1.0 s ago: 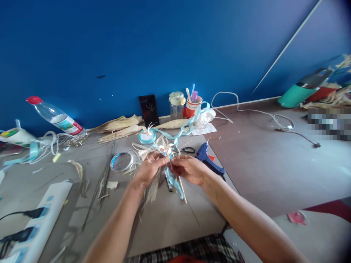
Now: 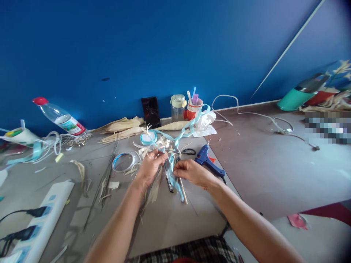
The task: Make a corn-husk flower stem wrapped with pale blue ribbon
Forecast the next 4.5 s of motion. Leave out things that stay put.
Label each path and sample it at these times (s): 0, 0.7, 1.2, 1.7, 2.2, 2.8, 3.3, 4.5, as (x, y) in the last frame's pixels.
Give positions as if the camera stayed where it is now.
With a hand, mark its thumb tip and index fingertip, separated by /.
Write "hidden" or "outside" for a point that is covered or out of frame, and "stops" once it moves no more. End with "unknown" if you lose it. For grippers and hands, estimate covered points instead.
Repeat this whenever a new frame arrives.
corn-husk flower stem wrapped in pale blue ribbon: (158, 146) (164, 140) (163, 139) (163, 140) (168, 136) (192, 122) hidden (240, 117)
left hand: (167, 155)/(166, 155) (173, 157)/(172, 158) (171, 157)/(171, 159) (172, 158)/(171, 160) (171, 157)/(174, 159) (169, 154)/(169, 157) (157, 148)/(158, 154) (138, 145)/(139, 146)
right hand: (173, 173)/(174, 175) (173, 165)/(174, 168) (171, 167)/(172, 169) (169, 168)/(172, 170) (171, 168)/(172, 170) (197, 152)/(194, 153) unknown

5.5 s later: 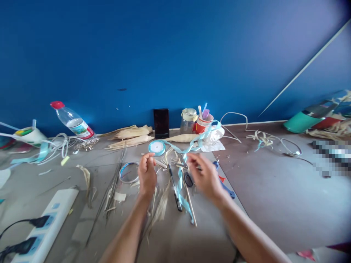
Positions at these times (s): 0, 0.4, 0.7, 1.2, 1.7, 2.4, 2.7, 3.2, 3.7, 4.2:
corn-husk flower stem wrapped in pale blue ribbon: (262, 140) (262, 140) (255, 140) (147, 105) (114, 97) (121, 92) (122, 93) (128, 101) (134, 103) (138, 102)
left hand: (151, 158)/(154, 155) (160, 161)/(162, 158) (160, 162)/(162, 159) (157, 160)/(161, 158) (140, 157)/(138, 154) (141, 155)/(142, 152) (140, 155)/(137, 149) (148, 155)/(150, 153) (151, 156)/(155, 156) (152, 156)/(154, 153)
right hand: (193, 164)/(188, 155) (240, 152)/(247, 153) (234, 145)/(236, 148) (171, 145)/(172, 145) (130, 131)/(131, 130) (135, 130)/(134, 129) (135, 135)/(134, 135) (142, 143)/(140, 142) (147, 144)/(143, 144) (148, 144)/(144, 144)

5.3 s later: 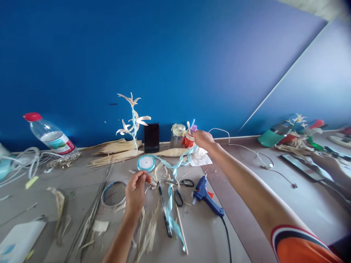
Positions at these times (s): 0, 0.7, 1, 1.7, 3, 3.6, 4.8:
red-orange paper cup with straws: hidden (193, 131) (203, 120) (201, 135) hidden hidden (201, 136)
yellow paper cup: hidden hidden (192, 137) (192, 137) (190, 137) (190, 136) (198, 127)

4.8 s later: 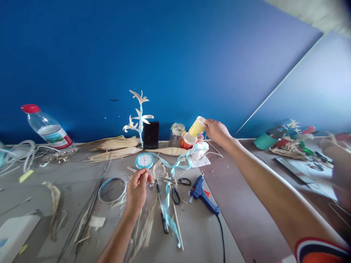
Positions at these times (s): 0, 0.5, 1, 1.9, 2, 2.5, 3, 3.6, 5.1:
corn-husk flower stem wrapped in pale blue ribbon: (141, 120) (141, 120) (141, 120) (113, 94) (121, 87) (115, 146) (117, 153) (115, 153) (104, 164)
yellow paper cup: (197, 127) (140, 142) (123, 153) stops
black-handled scissors: (176, 186) (176, 186) (176, 186) (176, 186) (176, 186) (176, 186) (177, 191) (178, 196) (171, 206)
left hand: (147, 173)/(148, 172) (131, 170)/(132, 168) (126, 169)/(129, 167) (130, 170)/(132, 169) (129, 170)/(131, 169) (135, 171)/(138, 166) (141, 171)/(140, 172) (140, 171)/(138, 168) (134, 169)/(131, 169)
right hand: (206, 126)/(204, 127) (151, 142)/(143, 142) (127, 159)/(126, 157) (118, 132)/(117, 134) (120, 125)/(118, 128) (144, 174)/(140, 181) (162, 188)/(156, 189) (177, 195)/(179, 185) (173, 209)/(163, 207)

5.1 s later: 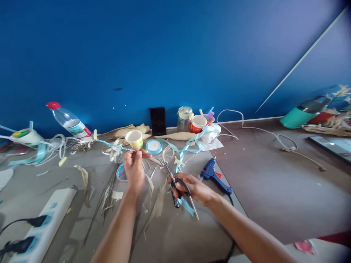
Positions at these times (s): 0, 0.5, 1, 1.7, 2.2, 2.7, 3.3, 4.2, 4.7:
corn-husk flower stem wrapped in pale blue ribbon: (114, 148) (131, 147) stops
black-handled scissors: (176, 183) (177, 175) stops
left hand: (140, 151)/(138, 151) (155, 156)/(153, 156) (156, 156)/(154, 155) (157, 156)/(156, 156) (156, 155)/(155, 155) (156, 156)/(155, 156) (157, 156)/(155, 156) (158, 156)/(156, 156) (159, 156)/(158, 156)
right hand: (177, 184)/(169, 184) (177, 177)/(169, 176) stops

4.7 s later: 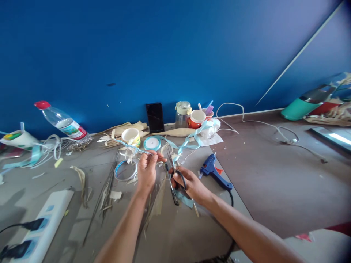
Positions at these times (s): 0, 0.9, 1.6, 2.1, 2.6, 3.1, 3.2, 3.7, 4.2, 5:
corn-husk flower stem wrapped in pale blue ribbon: (128, 146) (129, 146) (128, 146) (136, 131) (132, 131) (132, 133) (131, 132) (133, 132) (135, 133) (140, 131)
black-handled scissors: (175, 172) (175, 172) (183, 167) (183, 169) (182, 167) (176, 166) (175, 169) (177, 171) (175, 164) hidden
left hand: (156, 155)/(155, 155) (157, 155)/(156, 155) (156, 155)/(156, 155) (151, 153)/(155, 151) stops
right hand: (174, 173)/(169, 174) (174, 173)/(170, 176) (178, 167)/(178, 172) (186, 172)/(184, 166) (189, 173)/(186, 170) (181, 173)/(181, 173) (181, 174)/(180, 174) (184, 179)/(178, 174) (185, 172)/(178, 165) (150, 150)/(150, 149)

